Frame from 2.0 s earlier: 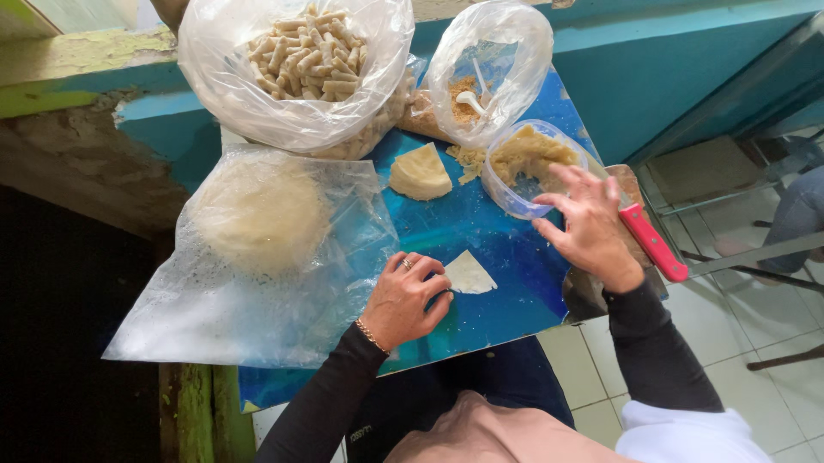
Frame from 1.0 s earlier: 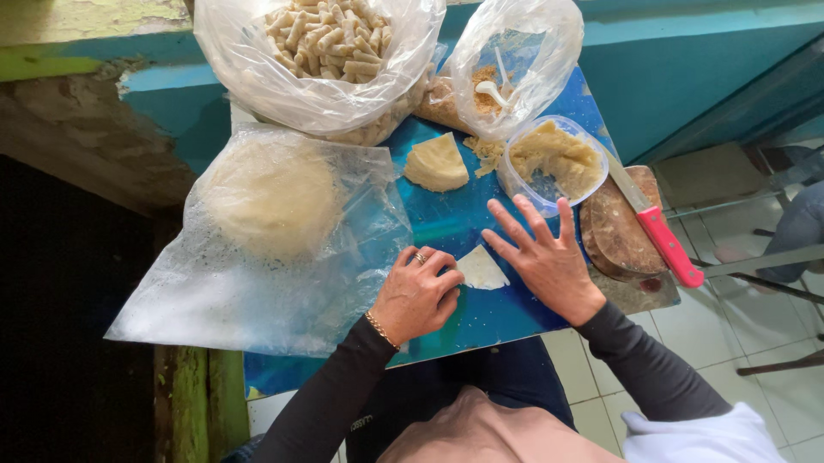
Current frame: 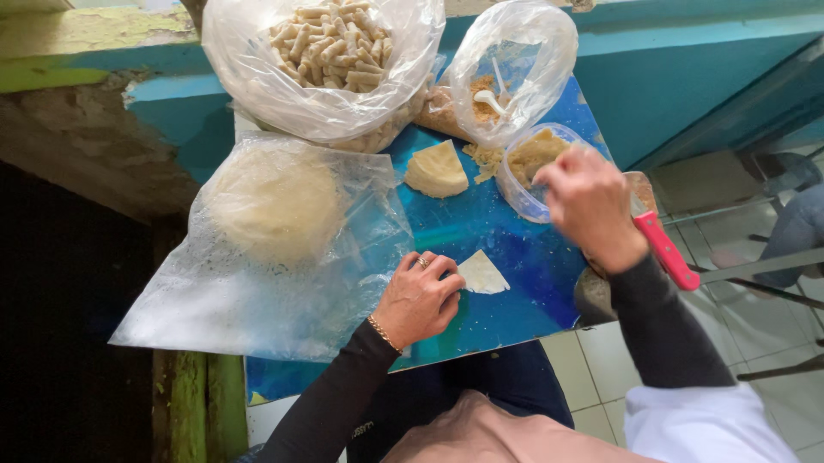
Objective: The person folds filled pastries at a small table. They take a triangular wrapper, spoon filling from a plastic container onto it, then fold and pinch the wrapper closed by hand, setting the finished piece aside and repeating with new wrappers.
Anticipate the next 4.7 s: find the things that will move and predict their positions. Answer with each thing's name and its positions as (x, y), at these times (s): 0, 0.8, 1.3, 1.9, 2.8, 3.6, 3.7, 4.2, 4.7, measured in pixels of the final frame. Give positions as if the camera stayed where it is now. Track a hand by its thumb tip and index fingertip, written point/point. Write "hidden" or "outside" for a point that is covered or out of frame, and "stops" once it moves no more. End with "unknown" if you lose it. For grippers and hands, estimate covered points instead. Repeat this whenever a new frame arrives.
white plastic spoon: (489, 100) (489, 100) (489, 100) (510, 96) (497, 264) (519, 232) (522, 192) (487, 102) (487, 102)
left hand: (453, 297)/(457, 290) (451, 298)/(455, 289) (452, 303)/(452, 295) (452, 299)/(452, 293) (455, 293)/(476, 262) (455, 292)/(463, 262) (457, 292)/(465, 265) (449, 279)/(447, 269) (445, 275)/(444, 271)
right hand: (552, 192)/(541, 186) (548, 228)/(555, 208) (485, 106)/(496, 103) (516, 84)/(514, 93) (502, 264)/(498, 256) (533, 226)/(528, 222) (541, 189)/(534, 185) (510, 131)/(515, 116) (494, 284)/(499, 280)

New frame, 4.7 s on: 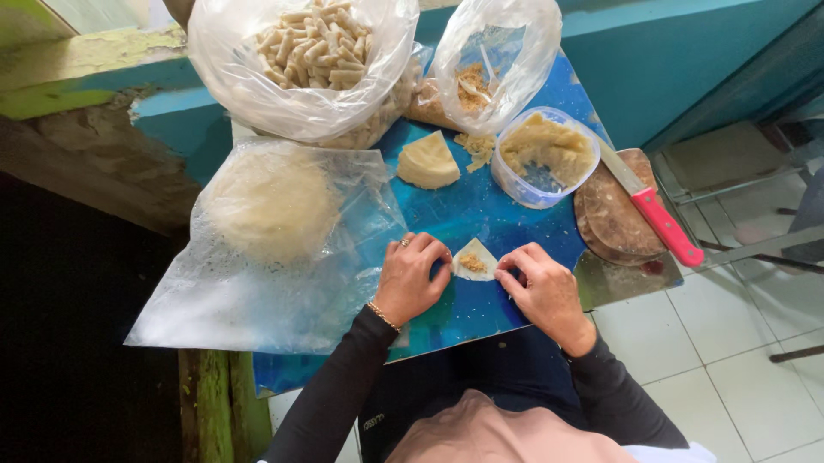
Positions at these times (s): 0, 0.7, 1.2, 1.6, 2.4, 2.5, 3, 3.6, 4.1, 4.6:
left hand: (447, 266)/(445, 263) (462, 266)/(462, 254) (463, 281)/(467, 263) (464, 281)/(463, 266) (465, 253)/(465, 252) (466, 260)/(468, 257) (470, 264)/(468, 261) (472, 274)/(467, 269) (465, 274)/(464, 261) (468, 262)/(463, 258)
right hand: (497, 272)/(502, 268) (489, 269)/(498, 261) (483, 287)/(485, 266) (479, 274)/(476, 263) (478, 269)/(481, 262) (478, 264)/(481, 257) (482, 276)/(482, 264) (481, 270)/(487, 264) stops

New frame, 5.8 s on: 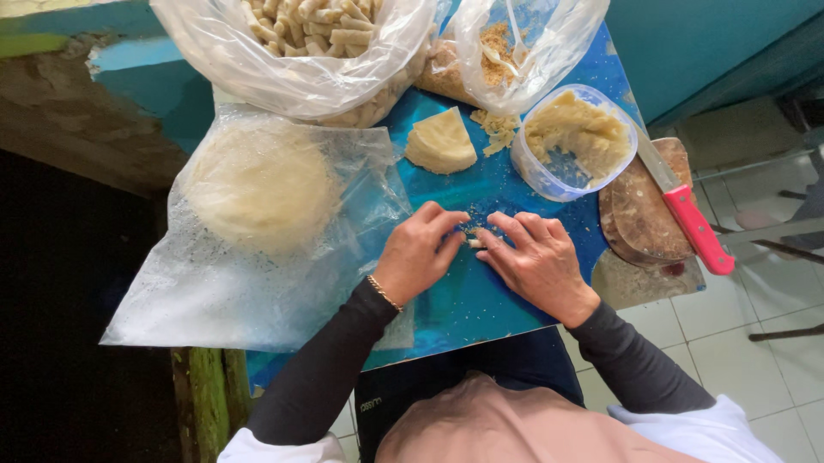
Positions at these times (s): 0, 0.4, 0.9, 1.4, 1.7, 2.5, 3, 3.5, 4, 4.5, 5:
triangular pastry wrapper: (475, 240) (480, 221) hidden hidden hidden hidden hidden hidden hidden hidden hidden
triangular pastry wrapper: hidden hidden hidden (447, 114) (500, 138) (485, 271) (488, 276) (474, 277) (488, 274) stops
left hand: (460, 237)/(463, 220) (472, 226)/(467, 222) (423, 191)/(427, 179) (419, 185)/(423, 177) (419, 185)/(425, 177) (473, 280)/(458, 273) (452, 244)/(445, 241) (442, 235)/(438, 232) (464, 272)/(461, 259) (455, 251)/(450, 239) (440, 228)/(440, 219)
right hand: (486, 252)/(481, 233) (484, 237)/(483, 212) (434, 45)/(442, 36) (458, 109)/(461, 106) (522, 117)/(517, 118) (471, 270)/(497, 205) (472, 265)/(471, 206) (453, 285)/(467, 219) (491, 317)/(483, 268) (487, 262)/(480, 217) (471, 281)/(466, 238)

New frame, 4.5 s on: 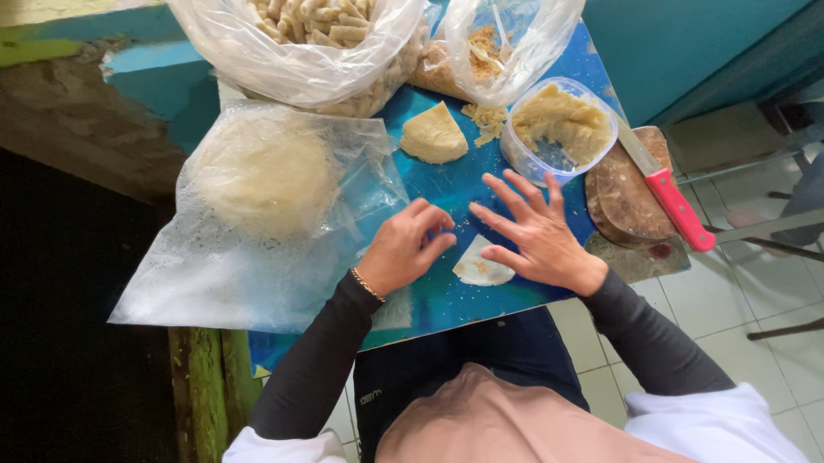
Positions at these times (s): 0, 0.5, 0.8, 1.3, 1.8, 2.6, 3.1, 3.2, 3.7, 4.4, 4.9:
white plastic spoon: (485, 57) (485, 57) (485, 57) (485, 57) (485, 57) (485, 57) (485, 57) (485, 57) (490, 54) (494, 51) (523, 61)
left hand: (451, 241)/(446, 230) (435, 219)/(435, 210) (434, 217)/(435, 210) (458, 260)/(461, 254) (456, 260)/(457, 252) (458, 267)/(459, 258) (454, 264)/(458, 256) (455, 263)/(459, 256) (457, 257)/(460, 251) (457, 258)/(458, 253) (448, 243)/(451, 236)
right hand: (482, 251)/(474, 209) (467, 271)/(461, 229) (475, 257)/(468, 220) (500, 306)/(498, 270) (568, 146)/(553, 139) (510, 260)/(477, 236) (543, 202)/(559, 158) (554, 215)/(560, 176) (474, 60)/(498, 56) (480, 35)/(475, 42) (548, 68)/(534, 62)

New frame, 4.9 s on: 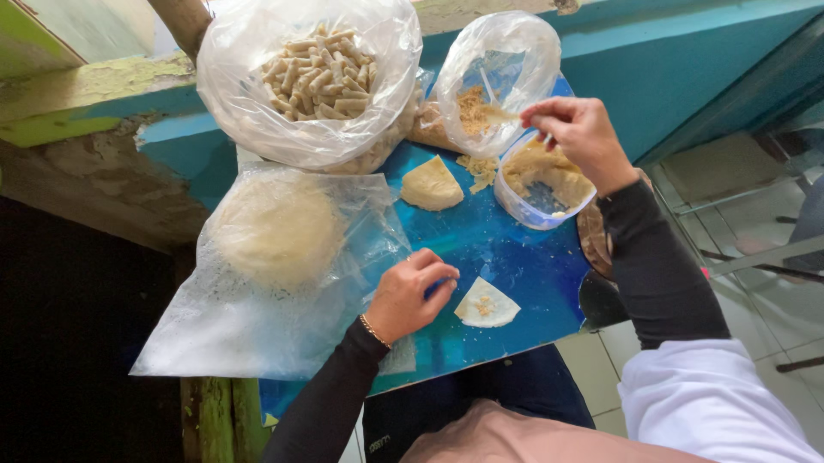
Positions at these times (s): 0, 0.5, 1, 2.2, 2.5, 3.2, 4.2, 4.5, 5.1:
white plastic spoon: (511, 116) (507, 292) (512, 302) (481, 122) stops
triangular pastry wrapper: (485, 306) (485, 306) (485, 306) (488, 305) (488, 304) (483, 296) (483, 292) (477, 291) (484, 282)
left hand: (451, 285)/(454, 278) (454, 291)/(458, 282) (460, 304)/(464, 294) (463, 314)/(454, 311) (464, 310)/(458, 307) (475, 315)/(471, 310) (477, 299)/(474, 297) (477, 307)/(473, 293) (477, 290)/(473, 287)
right hand: (535, 119)/(522, 114) (544, 305)/(529, 294) (563, 326)/(543, 310) (515, 307)/(523, 300) (510, 304)/(513, 298) (492, 318)/(489, 307) (490, 300)/(493, 288) (487, 294)/(491, 289) (496, 294)/(489, 278)

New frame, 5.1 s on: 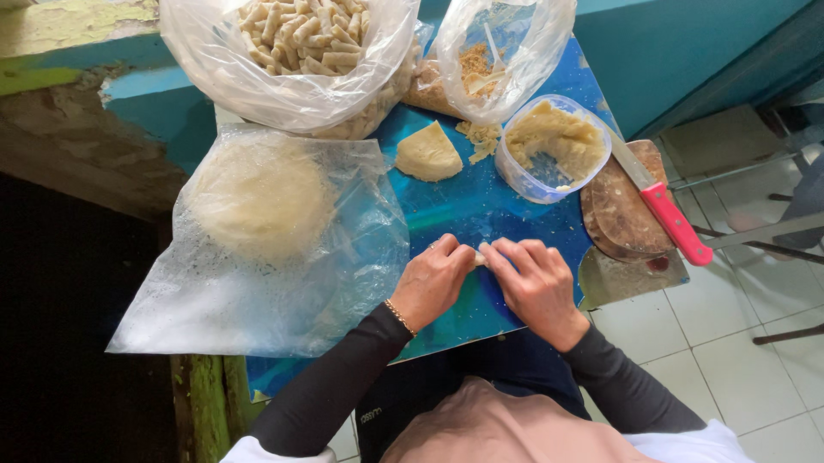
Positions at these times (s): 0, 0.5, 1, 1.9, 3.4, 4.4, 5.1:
triangular pastry wrapper: (480, 257) (459, 137) hidden hidden hidden hidden hidden
triangular pastry wrapper: hidden hidden hidden (435, 124) (491, 266) stops
left hand: (472, 264)/(468, 261) (441, 228)/(445, 215) (444, 225)/(446, 211) (438, 186)/(432, 144) (465, 284)/(471, 274) stops
right hand: (491, 269)/(485, 252) (471, 146)/(466, 134) (425, 134)/(424, 115) (438, 108)/(436, 112) (560, 196)/(572, 182) (560, 224)/(554, 200) (511, 261)/(480, 240)

